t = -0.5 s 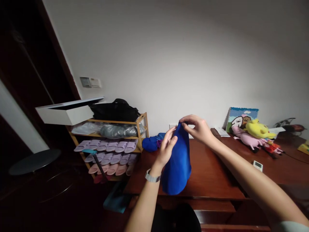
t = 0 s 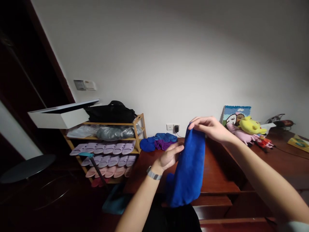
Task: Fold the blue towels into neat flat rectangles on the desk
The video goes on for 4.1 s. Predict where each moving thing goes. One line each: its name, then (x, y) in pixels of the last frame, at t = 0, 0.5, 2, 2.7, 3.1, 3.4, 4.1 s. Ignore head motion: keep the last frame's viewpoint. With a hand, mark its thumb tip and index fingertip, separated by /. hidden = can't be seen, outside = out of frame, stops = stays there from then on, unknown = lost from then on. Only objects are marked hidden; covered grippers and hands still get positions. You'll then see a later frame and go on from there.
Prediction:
royal blue towel: (188, 171) (207, 165) (182, 161) (178, 173) (178, 175) stops
left hand: (184, 146)/(188, 147) (195, 162)/(197, 165) unknown
right hand: (193, 126)/(189, 130) (213, 116)/(217, 121) (231, 134)/(232, 136) (223, 183)/(223, 185) (224, 186)/(222, 186) (213, 170)/(212, 169) (205, 165)/(206, 161)

